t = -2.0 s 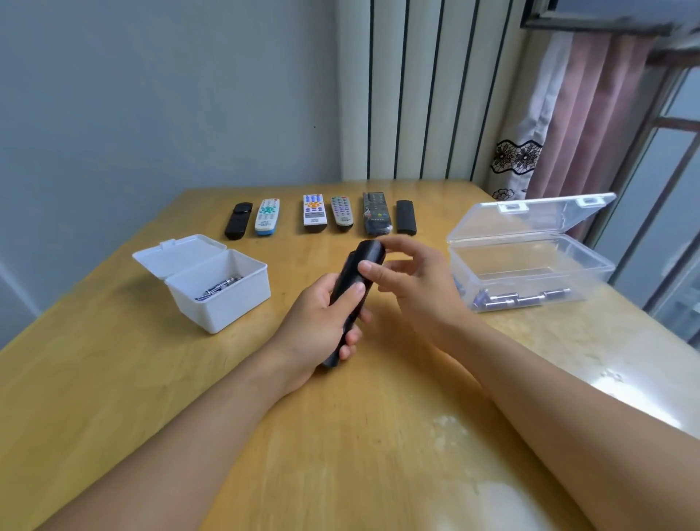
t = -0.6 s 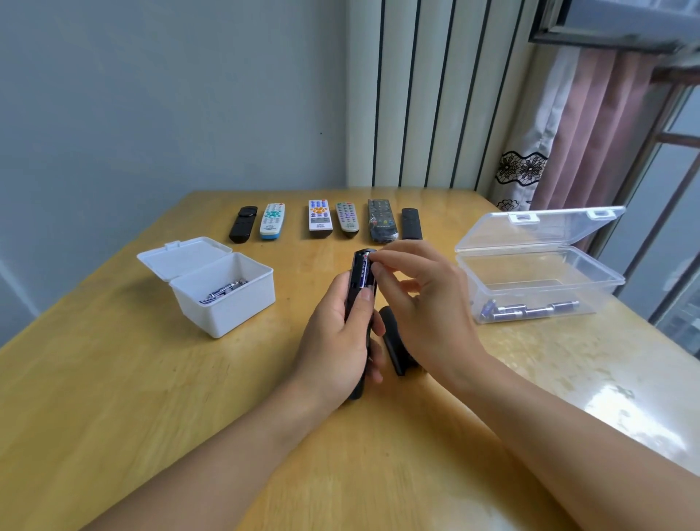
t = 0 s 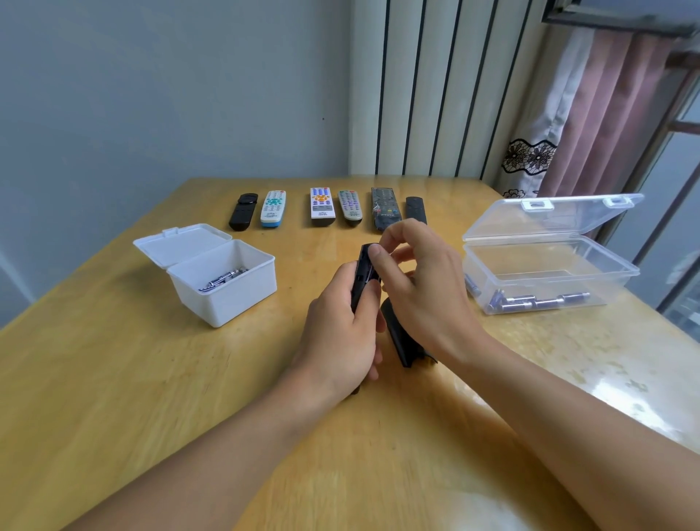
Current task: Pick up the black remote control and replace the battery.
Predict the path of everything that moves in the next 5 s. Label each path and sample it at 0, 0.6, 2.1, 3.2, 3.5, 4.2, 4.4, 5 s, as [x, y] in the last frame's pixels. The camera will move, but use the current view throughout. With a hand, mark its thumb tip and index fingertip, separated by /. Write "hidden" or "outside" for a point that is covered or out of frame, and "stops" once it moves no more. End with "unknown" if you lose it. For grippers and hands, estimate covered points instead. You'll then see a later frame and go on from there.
black remote control: [361, 307] [353, 308] [343, 313] [339, 321] [339, 319] [325, 305] [316, 313] [374, 308]
left hand: [376, 276]/[389, 281] [369, 269]/[382, 272] [348, 270]/[376, 283] [346, 275]/[370, 303] [345, 276]/[368, 300] [322, 259]/[345, 281] [310, 291]/[328, 292] [388, 268]/[402, 282]
right hand: [374, 244]/[381, 253] [382, 244]/[389, 235] [364, 283]/[369, 270] [361, 292]/[356, 276] [364, 289]/[352, 280] [307, 219]/[295, 217] [212, 249]/[205, 245] [557, 235]/[526, 252]

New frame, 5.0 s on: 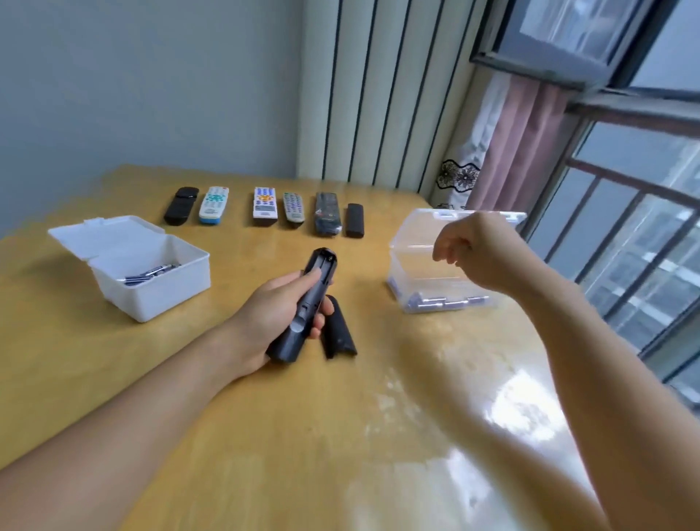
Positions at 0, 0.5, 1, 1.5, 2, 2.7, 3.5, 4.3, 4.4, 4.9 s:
black remote control: [304, 305] [299, 306] [301, 306] [300, 305] [295, 302] [286, 294] [276, 289] [283, 292] stops
purple and silver battery: hidden hidden hidden [428, 260] [344, 273] [320, 283] [303, 277] [322, 290] stops
purple and silver battery: hidden hidden hidden hidden [344, 281] [326, 293] [322, 286] [426, 275] [429, 274] hidden
left hand: [318, 269]/[332, 283] [318, 269]/[335, 281] [320, 271]/[336, 280] [320, 272]/[336, 281] [327, 284]/[331, 280] [325, 280]/[315, 261] [304, 267]/[298, 252] [318, 277]/[311, 262] stops
right hand: [462, 247]/[437, 260] [426, 300]/[412, 295] [428, 297]/[421, 297] [432, 273]/[431, 259] [350, 286]/[343, 278] [332, 294]/[330, 283] [335, 296]/[332, 273] [438, 268]/[428, 262] [442, 268]/[433, 263] [420, 271]/[395, 274]

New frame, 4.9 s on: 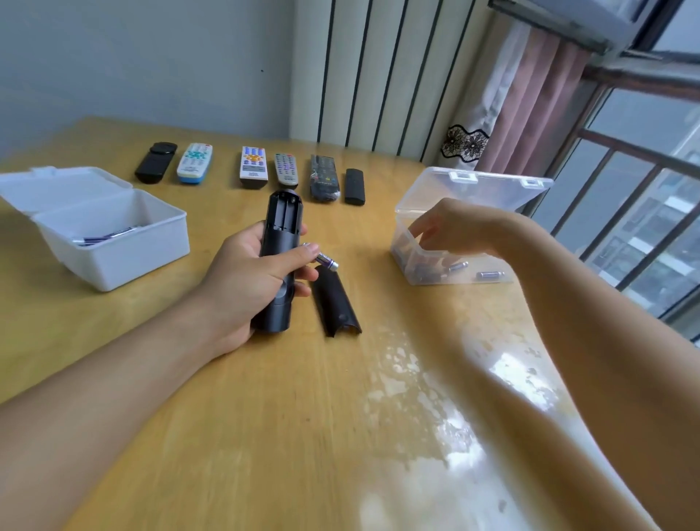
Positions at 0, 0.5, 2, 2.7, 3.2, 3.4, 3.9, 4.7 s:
black remote control: [279, 263] [278, 264] [290, 262] [282, 265] [263, 257] [257, 254] [268, 259] [275, 266]
purple and silver battery: [326, 262] [325, 261] [337, 283] [326, 267] [319, 256] [311, 253] [313, 227] [293, 212]
purple and silver battery: hidden hidden [308, 211] [279, 208] [260, 206] [252, 203] [272, 200] [283, 211]
left hand: [318, 242]/[309, 225] [318, 243]/[309, 226] [331, 262]/[321, 239] [316, 271]/[316, 238] [307, 242]/[295, 222] [306, 240]/[286, 221] [272, 210]/[297, 227] [292, 225]/[305, 241]
right hand: [430, 241]/[402, 244] [422, 249]/[424, 248] [313, 205]/[334, 211] [286, 213]/[284, 214] [318, 223]/[301, 210] [309, 256]/[290, 228] [312, 227]/[309, 207] [301, 236]/[297, 222]

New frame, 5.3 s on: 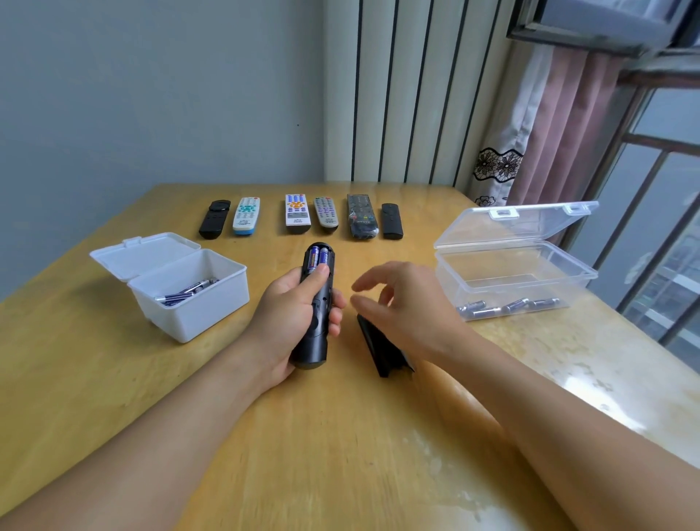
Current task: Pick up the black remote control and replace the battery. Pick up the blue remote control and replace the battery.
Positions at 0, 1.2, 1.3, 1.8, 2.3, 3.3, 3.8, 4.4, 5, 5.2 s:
black remote control: [315, 305] [339, 331] [339, 331] [350, 309] [355, 295] [321, 227] [272, 203] [271, 209] stops
black battery cover: [383, 347] [369, 286] [368, 290] [377, 274] [379, 271] [336, 218] hidden hidden hidden hidden
blue and white remote control: [246, 216] [246, 216] [246, 216] [246, 216] [246, 216] [246, 216] [246, 216] [235, 211] [240, 172] [286, 198]
left hand: [330, 262]/[340, 269] [345, 259]/[385, 309] [342, 257]/[389, 306] [351, 268]/[387, 297] [367, 301]/[371, 300] [233, 220]/[248, 213] [150, 244]/[104, 211] [120, 283]/[93, 249] [126, 270]/[96, 257] [153, 202]/[120, 169]
right hand: [356, 293]/[352, 282] [386, 254]/[386, 264] [382, 258]/[383, 267] [377, 259]/[381, 249] [377, 265]/[381, 239] [375, 228]/[363, 214] [282, 210]/[280, 219] [237, 222]/[246, 216] [251, 156]/[265, 173] [312, 136]/[316, 172]

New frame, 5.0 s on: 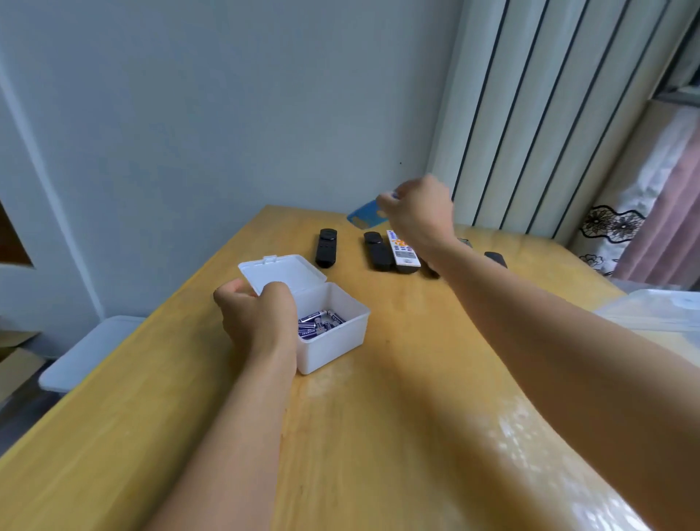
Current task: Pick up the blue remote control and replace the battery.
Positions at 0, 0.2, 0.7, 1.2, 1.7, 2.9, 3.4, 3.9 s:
blue and white remote control: [374, 212] [433, 248] [465, 386] [460, 395] [459, 399] [441, 383] [486, 403] [481, 402]
blue battery cover: hidden [468, 230] [493, 351] [496, 365] [492, 367] [503, 376] [510, 408] [510, 408]
black and silver battery: hidden hidden hidden hidden hidden [469, 341] [510, 356] [506, 361]
black and silver battery: hidden hidden hidden hidden hidden [459, 337] [502, 355] [496, 358]
left hand: [277, 296]/[250, 279] [345, 248]/[315, 213] [475, 340]/[510, 343] [479, 355]/[503, 369] [481, 356]/[504, 361] [464, 346]/[477, 344] [515, 369]/[520, 364] [508, 375]/[506, 363]
right hand: [391, 200]/[403, 218] [483, 196]/[474, 229] [491, 377]/[492, 315] [492, 383]/[488, 327] [488, 382]/[489, 324] [497, 377]/[492, 372] [520, 344]/[509, 347] [519, 336]/[508, 344]

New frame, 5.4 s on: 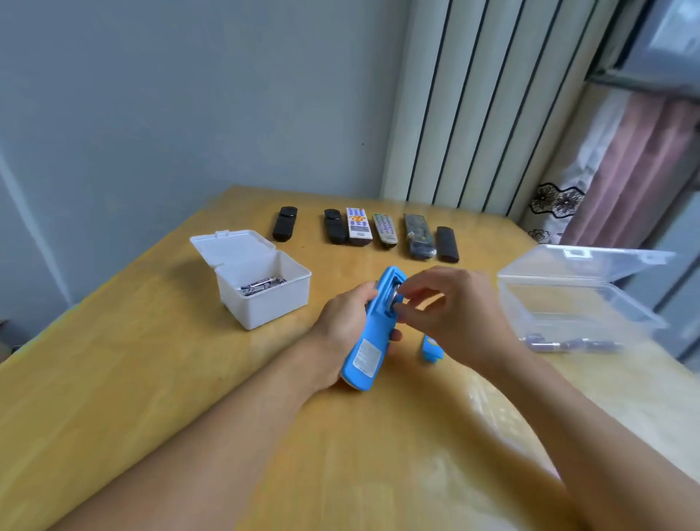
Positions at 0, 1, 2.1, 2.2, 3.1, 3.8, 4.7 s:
blue and white remote control: [375, 327] [383, 340] [378, 330] [377, 327] [393, 332] stops
black and silver battery: [395, 297] [409, 316] hidden hidden hidden hidden hidden
left hand: [376, 288]/[403, 298] [398, 301]/[423, 319] [382, 294]/[404, 311] [376, 291]/[400, 304] [410, 296]/[419, 306] [421, 300]/[430, 307] [423, 300]/[430, 310]
right hand: [402, 311]/[400, 299] [406, 324]/[410, 320] [406, 315]/[398, 312] [397, 308]/[399, 304] [507, 291]/[505, 303] [547, 335]/[533, 335] [546, 312]/[544, 316]

